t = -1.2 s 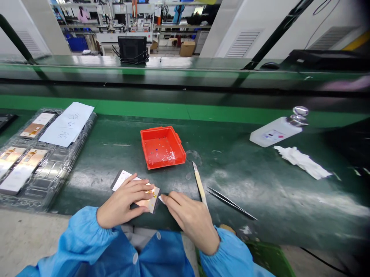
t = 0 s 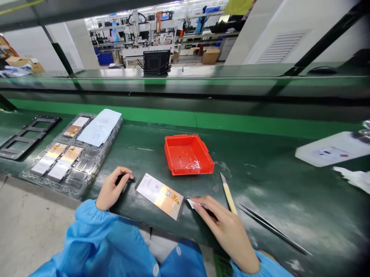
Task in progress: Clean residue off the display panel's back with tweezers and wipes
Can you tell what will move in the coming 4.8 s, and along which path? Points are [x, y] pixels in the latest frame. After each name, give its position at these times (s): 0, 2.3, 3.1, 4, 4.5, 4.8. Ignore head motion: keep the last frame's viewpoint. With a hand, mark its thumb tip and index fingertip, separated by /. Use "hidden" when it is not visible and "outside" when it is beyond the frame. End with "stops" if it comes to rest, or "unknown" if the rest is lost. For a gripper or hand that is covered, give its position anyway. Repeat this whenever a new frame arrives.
small folded white wipe: [191, 203] hidden [196, 204] [196, 204] [181, 221] [174, 221]
left hand: [128, 175]/[131, 172] [163, 208]/[176, 186] [181, 223]/[185, 182] [170, 219]/[187, 187] [156, 209]/[176, 205] [159, 211]/[165, 184]

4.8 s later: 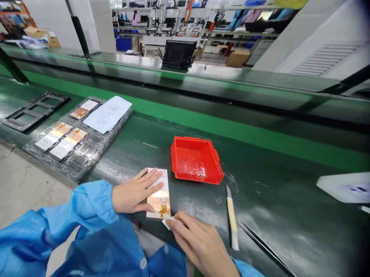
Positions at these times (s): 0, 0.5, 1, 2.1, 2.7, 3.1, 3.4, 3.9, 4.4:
small folded white wipe: [168, 223] [164, 223] [161, 222] [161, 223] [161, 222] [161, 222] [163, 223] [165, 226] [162, 224]
left hand: [154, 209]/[165, 183] [157, 209]/[174, 188] unknown
right hand: [176, 225]/[167, 225] [173, 222]/[165, 223] [173, 225]/[162, 220] [172, 226]/[162, 221] [172, 226]/[163, 220] [171, 227]/[161, 220] [173, 232]/[165, 223] stops

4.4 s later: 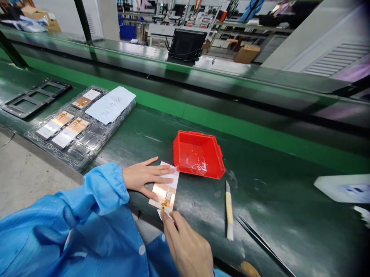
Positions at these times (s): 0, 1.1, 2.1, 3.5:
small folded white wipe: [162, 214] [192, 208] [193, 209] [186, 215]
right hand: [171, 223]/[164, 214] [197, 213]/[191, 209] [198, 213]/[192, 208] [192, 225]/[184, 214]

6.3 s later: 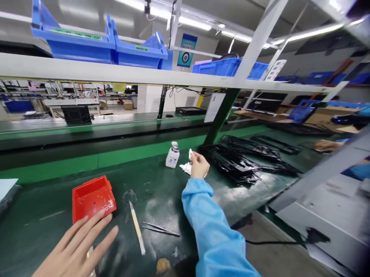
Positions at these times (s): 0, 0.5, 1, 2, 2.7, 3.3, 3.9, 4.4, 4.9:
small folded white wipe: [191, 155] [188, 160] [188, 160] [184, 162] [183, 160] [185, 161] stops
plastic dispenser bottle with metal flip lid: [173, 157] [173, 157] [173, 157] [174, 161] [173, 163] stops
right hand: [188, 153]/[192, 151] [189, 160]/[190, 159] [191, 160]/[189, 159] [184, 160]/[185, 158] [174, 164]/[178, 161] [174, 163]/[179, 162] [174, 162]/[180, 162] [174, 163]/[179, 162] [185, 158]/[185, 155]

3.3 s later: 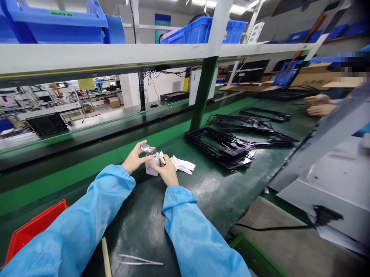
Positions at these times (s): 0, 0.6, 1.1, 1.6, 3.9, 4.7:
plastic dispenser bottle with metal flip lid: [152, 164] [152, 164] [152, 164] [152, 164] [159, 152] hidden
left hand: [154, 157]/[148, 142] [134, 138]/[145, 138] [122, 136]/[141, 140] [146, 169]/[141, 147] [156, 152]/[157, 149] unknown
right hand: [150, 163]/[157, 161] [150, 163]/[158, 160] [149, 163]/[157, 160] [163, 154]/[164, 150] [164, 157]/[163, 155] [159, 157]/[159, 157]

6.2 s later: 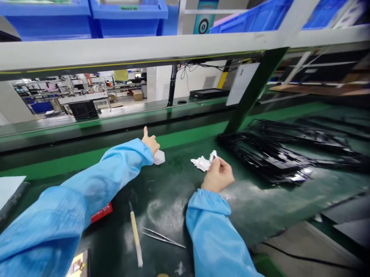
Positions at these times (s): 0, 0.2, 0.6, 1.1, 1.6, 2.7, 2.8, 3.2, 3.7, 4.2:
white and copper display panel: [72, 269] [72, 269] [72, 269] [72, 269] [72, 269] [72, 269] outside [80, 276] [82, 270] [83, 269]
small folded white wipe: [213, 156] [207, 155] [225, 157] [252, 173] [246, 171] hidden hidden outside outside outside
plastic dispenser bottle with metal flip lid: [157, 157] [164, 153] [177, 145] [177, 150] stops
large crumpled white cloth: [202, 163] [202, 163] [202, 163] [216, 168] [213, 168] [194, 173] stops
left hand: [159, 148]/[159, 144] [175, 142]/[180, 148] [187, 151]/[192, 158] [214, 167]/[214, 160] [216, 168]/[215, 162] outside outside outside/[79, 273] outside/[78, 275] outside
right hand: [216, 156]/[214, 155] [212, 157]/[210, 155] [233, 161]/[230, 159] [257, 175]/[251, 172] [253, 175]/[248, 172] unknown

